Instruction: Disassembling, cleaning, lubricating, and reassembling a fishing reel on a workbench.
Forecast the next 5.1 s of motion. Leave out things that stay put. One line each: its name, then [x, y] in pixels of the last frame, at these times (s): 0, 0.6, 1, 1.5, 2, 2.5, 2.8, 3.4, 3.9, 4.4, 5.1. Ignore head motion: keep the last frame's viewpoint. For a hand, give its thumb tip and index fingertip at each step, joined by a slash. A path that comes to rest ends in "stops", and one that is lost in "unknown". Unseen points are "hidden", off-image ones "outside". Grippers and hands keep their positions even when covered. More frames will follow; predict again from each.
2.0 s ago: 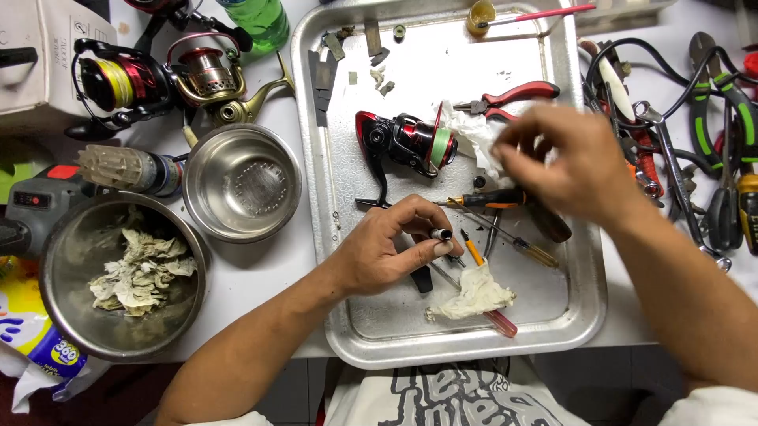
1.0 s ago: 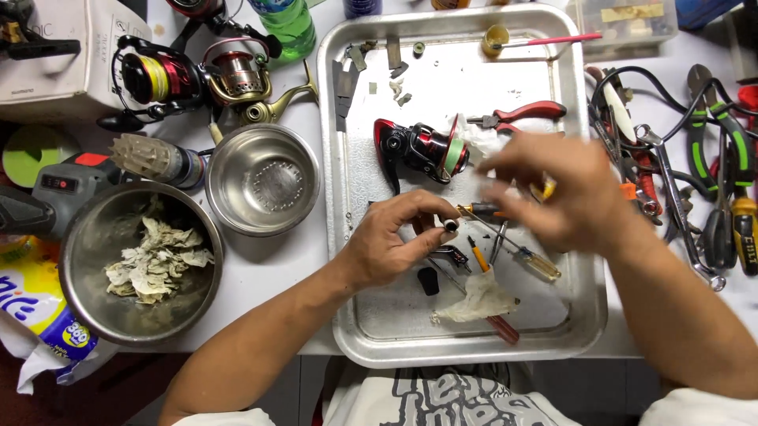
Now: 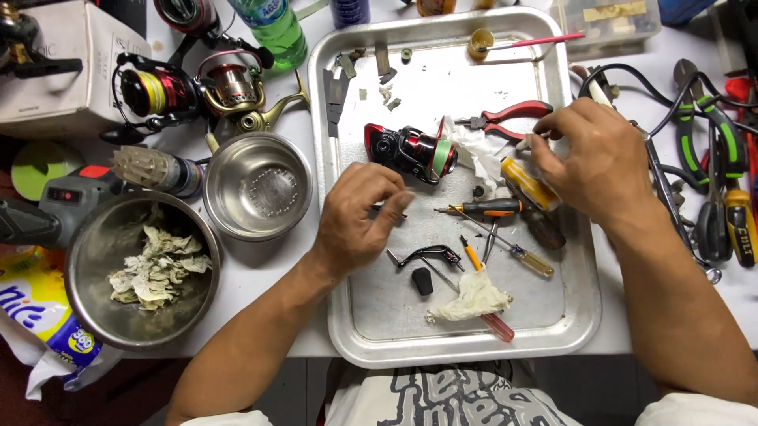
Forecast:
black reel crank handle: [429, 251] [429, 251] [429, 251] [429, 251] [429, 251] [423, 266] [456, 226] [422, 229] [425, 226] [441, 238] [442, 255]
soiled crumpled tissue: [473, 298] [473, 298] [473, 298] [473, 298] [473, 298] [473, 298] [473, 298] [473, 298] [498, 219] [457, 232] [467, 248]
clean white tissue: [478, 150] [478, 150] [470, 147] [535, 147] [534, 167] [540, 183] stops
left hand: [408, 200]/[404, 205] [406, 193]/[417, 132] [390, 174]/[418, 132] [409, 188]/[410, 125] [422, 210]/[408, 207] [408, 193]/[391, 204] [372, 181]/[378, 191] [426, 219]/[441, 209] [435, 236]/[449, 228] [459, 261]/[443, 245] [456, 270]/[448, 252]
right hand: [528, 139]/[544, 127] [488, 191]/[486, 163] [488, 168]/[490, 154] [550, 124]/[560, 130] [487, 184]/[501, 175] [434, 268]/[448, 252] [455, 238]/[468, 229] [446, 298]/[463, 275] [482, 237]/[485, 201] [486, 245]/[477, 251] [475, 245]/[468, 250]

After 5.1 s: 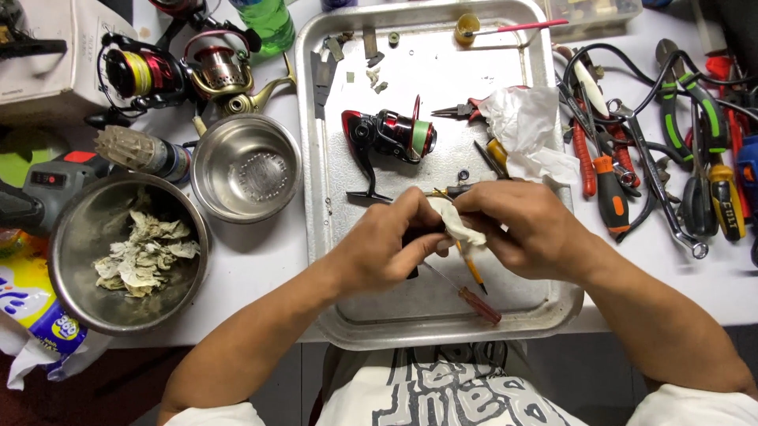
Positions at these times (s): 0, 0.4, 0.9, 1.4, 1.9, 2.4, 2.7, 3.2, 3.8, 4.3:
black reel crank handle: [431, 225] [428, 223] [413, 222] [417, 220] [444, 213] [423, 200] [432, 204] [428, 217] stops
soiled crumpled tissue: [457, 224] [459, 226] [439, 264] [443, 226] [460, 208] [504, 143] [476, 154] [450, 190] [448, 202] [450, 206]
left hand: [446, 240]/[438, 223] [446, 235]/[432, 233] [422, 208]/[417, 191] [435, 234]/[429, 213] [443, 228]/[435, 222] [427, 218]/[417, 224] [435, 224]/[424, 227] stops
right hand: [464, 213]/[457, 218] [465, 217]/[452, 220] [442, 250]/[436, 257] [449, 222]/[447, 226] [463, 200]/[451, 196] [521, 142]/[519, 117] [508, 183]/[485, 148] [462, 198]/[450, 180] [460, 200]/[452, 195] [463, 204]/[456, 201]

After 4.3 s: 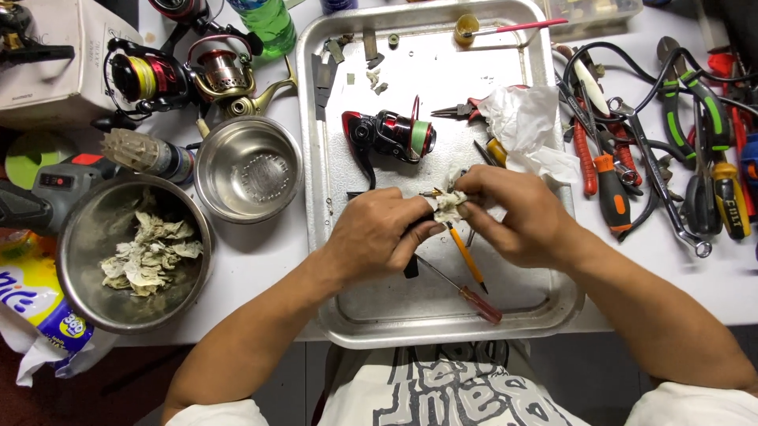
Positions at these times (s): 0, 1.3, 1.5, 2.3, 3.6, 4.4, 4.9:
black reel crank handle: [426, 218] [410, 183] [430, 206] [436, 227] [434, 231] [441, 271] [444, 223]
soiled crumpled tissue: [449, 206] [502, 154] [493, 140] [454, 202] [462, 223] [457, 266] [457, 208]
left hand: [437, 223]/[427, 226] [418, 200]/[413, 218] [432, 222]/[426, 252] [437, 233]/[436, 269] [425, 234]/[400, 268] [432, 274]/[414, 282] [448, 248]/[434, 248]
right hand: [461, 203]/[453, 200] [506, 161]/[493, 159] [504, 146]/[493, 143] [463, 211]/[443, 194] [469, 228]/[454, 220] [456, 267]/[454, 275] [470, 208]/[462, 207]

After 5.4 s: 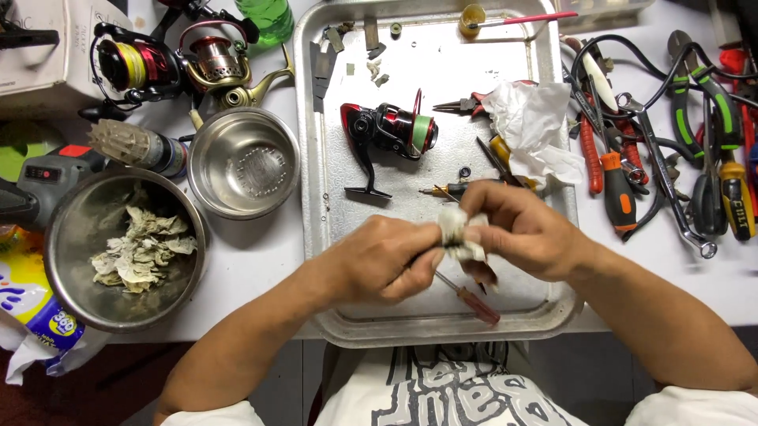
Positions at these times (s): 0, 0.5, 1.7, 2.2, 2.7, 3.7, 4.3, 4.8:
black reel crank handle: [448, 243] [431, 208] [434, 210] [440, 213] [445, 212] [443, 213] [438, 218] [440, 220]
soiled crumpled tissue: [461, 233] [490, 166] [454, 196] [456, 202] [462, 209] [451, 191] [482, 186] [459, 205]
left hand: [438, 255]/[428, 262] [435, 227]/[434, 234] [436, 226]/[438, 218] [431, 223]/[435, 215] [436, 243]/[430, 230] [438, 253]/[429, 249] [438, 234]/[429, 264] [445, 233]/[422, 238]
right hand: [465, 236]/[459, 234] [505, 173]/[497, 157] [458, 214]/[448, 182] [457, 209]/[445, 191] [450, 212]/[454, 205] [447, 220]/[455, 208] [469, 193]/[473, 176] [474, 199]/[467, 189]

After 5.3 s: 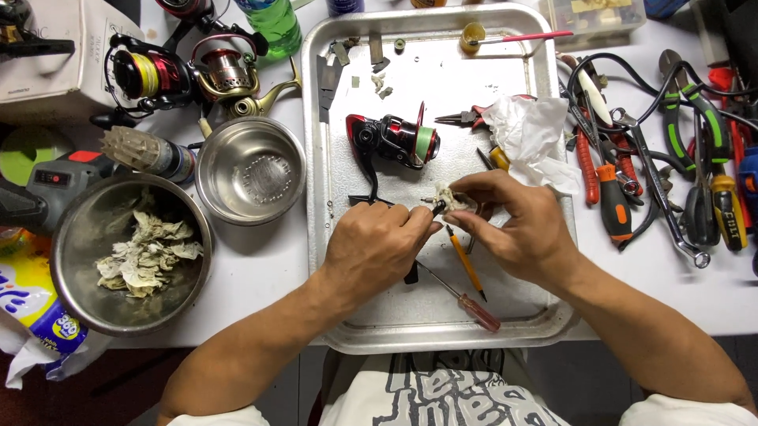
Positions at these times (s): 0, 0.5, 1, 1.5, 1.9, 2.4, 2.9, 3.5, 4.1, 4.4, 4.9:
black reel crank handle: [436, 211] [440, 218] [400, 189] [441, 235] [434, 234] [417, 235] [436, 222] stops
soiled crumpled tissue: [454, 200] [454, 205] [478, 190] [475, 208] [460, 209] hidden hidden hidden hidden hidden hidden
left hand: [431, 220]/[413, 229] [438, 229]/[416, 238] [403, 206]/[395, 237] [438, 236]/[410, 277] [428, 224]/[403, 269] [419, 205]/[421, 263] [430, 206]/[462, 242] [437, 224]/[451, 245] [438, 227]/[449, 253] [438, 222]/[447, 256] [437, 226]/[443, 254]
right hand: [452, 214]/[452, 188] [456, 215]/[454, 216] [489, 189]/[478, 196] [474, 218]/[474, 212] [467, 219]/[459, 211] [442, 256]/[448, 239] [478, 212]/[472, 224] [486, 200]/[469, 214] [483, 219]/[470, 225] [483, 222]/[474, 229] [474, 219]/[466, 222]

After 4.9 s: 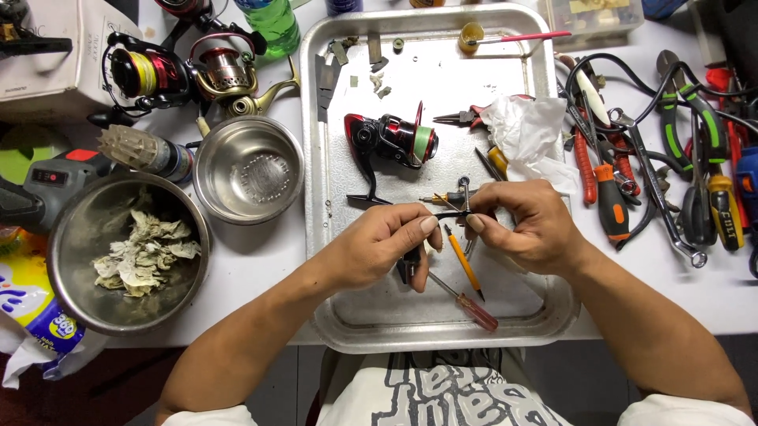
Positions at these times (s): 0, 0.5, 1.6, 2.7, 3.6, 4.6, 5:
black reel crank handle: [436, 218] [437, 219] [432, 232] [435, 256] [487, 138] [480, 75] [480, 75]
left hand: [433, 223]/[439, 251] [435, 224]/[441, 253] [437, 248]/[438, 217] [447, 241]/[418, 237] [431, 216]/[419, 171] [376, 171]/[381, 146] [431, 234]/[426, 214]
right hand: [471, 217]/[462, 220] [465, 218]/[476, 225] [450, 233]/[442, 220] [439, 271]/[434, 259] [496, 140]/[479, 111] [491, 97]/[508, 105] [479, 217]/[484, 191]

